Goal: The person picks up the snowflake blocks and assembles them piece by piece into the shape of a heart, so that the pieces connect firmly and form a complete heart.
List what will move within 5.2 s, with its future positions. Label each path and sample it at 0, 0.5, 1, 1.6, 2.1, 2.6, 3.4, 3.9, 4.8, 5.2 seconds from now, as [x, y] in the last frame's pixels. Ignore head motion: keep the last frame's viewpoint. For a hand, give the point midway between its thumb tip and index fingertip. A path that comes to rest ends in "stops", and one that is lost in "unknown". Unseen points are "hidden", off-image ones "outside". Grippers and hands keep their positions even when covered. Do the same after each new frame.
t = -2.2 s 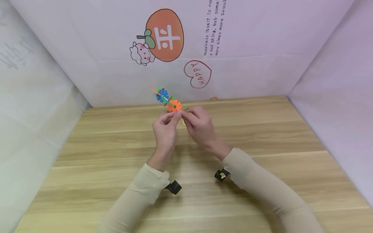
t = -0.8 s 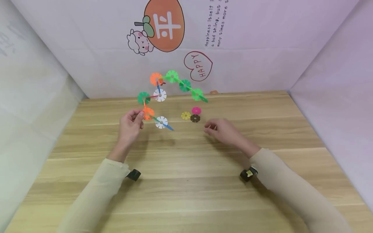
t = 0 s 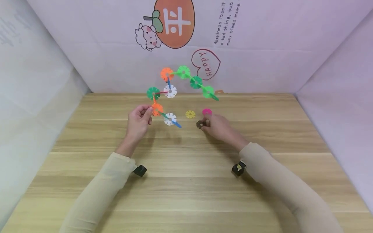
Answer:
multicolored snowflake block assembly: [174, 94] [176, 106] [168, 113] [175, 99] [175, 97] [177, 98] [180, 93] [184, 90] [171, 82] [170, 82]
brown snowflake block: [200, 124] [205, 140] [198, 144] [188, 135] [187, 135] [187, 135] [185, 130] [186, 125] [172, 117] [172, 117]
left hand: [157, 108] [158, 117] [150, 122] [157, 114] [157, 112] [159, 113] [160, 107] [178, 124] [173, 118] [172, 117]
right hand: [205, 125] [210, 141] [203, 149] [193, 140] [192, 140] [191, 140] [189, 135] [189, 129] [206, 126] [213, 110]

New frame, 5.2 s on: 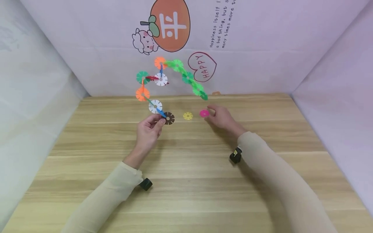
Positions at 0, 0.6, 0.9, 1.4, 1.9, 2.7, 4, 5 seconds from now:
multicolored snowflake block assembly: [167, 84] [168, 84] [170, 84] [176, 83] [176, 83] [172, 84] [165, 80] [167, 80]
brown snowflake block: [168, 118] [169, 118] [172, 118] [177, 119] [177, 119] [176, 120] [167, 116] [169, 114]
pink snowflake block: [205, 114] [210, 123] [201, 128] [188, 129] [185, 127] [182, 126] [173, 122] [175, 120]
left hand: [169, 119] [170, 119] [172, 119] [177, 119] [177, 120] [176, 120] [167, 116] [169, 115]
right hand: [210, 112] [213, 127] [205, 131] [192, 132] [188, 129] [186, 126] [193, 115] [196, 124]

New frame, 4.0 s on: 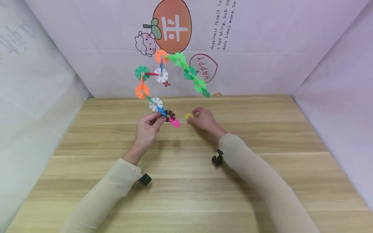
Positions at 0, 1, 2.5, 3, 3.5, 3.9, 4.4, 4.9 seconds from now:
multicolored snowflake block assembly: [167, 82] [169, 82] [168, 83] [166, 83] [164, 82] [164, 81] [173, 76] [176, 72]
brown snowflake block: [169, 116] [171, 115] [174, 114] [172, 113] [172, 112] [172, 112] [173, 108] [170, 103]
pink snowflake block: [175, 122] [177, 120] [181, 120] [179, 118] [179, 117] [179, 118] [179, 115] [175, 112]
yellow snowflake block: [189, 116] [191, 121] [189, 124] [187, 124] [187, 123] [186, 123] [186, 120] [181, 118]
left hand: [169, 117] [171, 115] [174, 114] [174, 115] [173, 113] [173, 113] [178, 116] [182, 120]
right hand: [194, 116] [197, 124] [195, 128] [192, 129] [192, 127] [189, 128] [189, 125] [185, 123]

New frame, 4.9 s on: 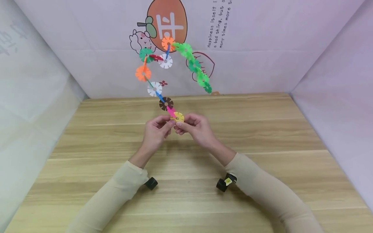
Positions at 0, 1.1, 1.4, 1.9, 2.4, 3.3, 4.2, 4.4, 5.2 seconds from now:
multicolored snowflake block assembly: [171, 71] [180, 80] [179, 82] [178, 86] [177, 81] [179, 77] [191, 78] [190, 78] [189, 89]
brown snowflake block: [166, 104] [167, 106] [166, 105] [169, 109] [170, 109] [168, 104] [174, 100] [173, 100] [179, 111]
pink snowflake block: [171, 112] [169, 116] [169, 115] [173, 118] [176, 116] [174, 112] [178, 110] [177, 110] [183, 118]
yellow snowflake block: [178, 118] [173, 123] [172, 122] [179, 124] [182, 121] [180, 117] [184, 116] [183, 116] [190, 124]
left hand: [179, 120] [173, 123] [173, 123] [180, 127] [182, 124] [180, 120] [183, 118] [183, 118] [176, 113]
right hand: [182, 124] [214, 97] [212, 104] [206, 111] [203, 109] [198, 106] [201, 112] [200, 111] [205, 117]

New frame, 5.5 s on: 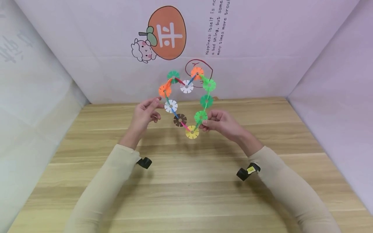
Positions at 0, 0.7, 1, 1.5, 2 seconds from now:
multicolored snowflake block assembly: [186, 99] [185, 107] [184, 111] [185, 116] [186, 117]
brown snowflake block: [180, 120] [180, 128] [177, 131] [179, 134] [180, 134]
pink snowflake block: [186, 127] [186, 135] [182, 138] [184, 141] [185, 141]
yellow snowflake block: [192, 132] [192, 139] [188, 143] [191, 146] [191, 145]
left hand: [165, 100] [167, 104] [166, 106] [167, 111] [169, 112]
right hand: [208, 123] [206, 131] [209, 120] [211, 109] [212, 111]

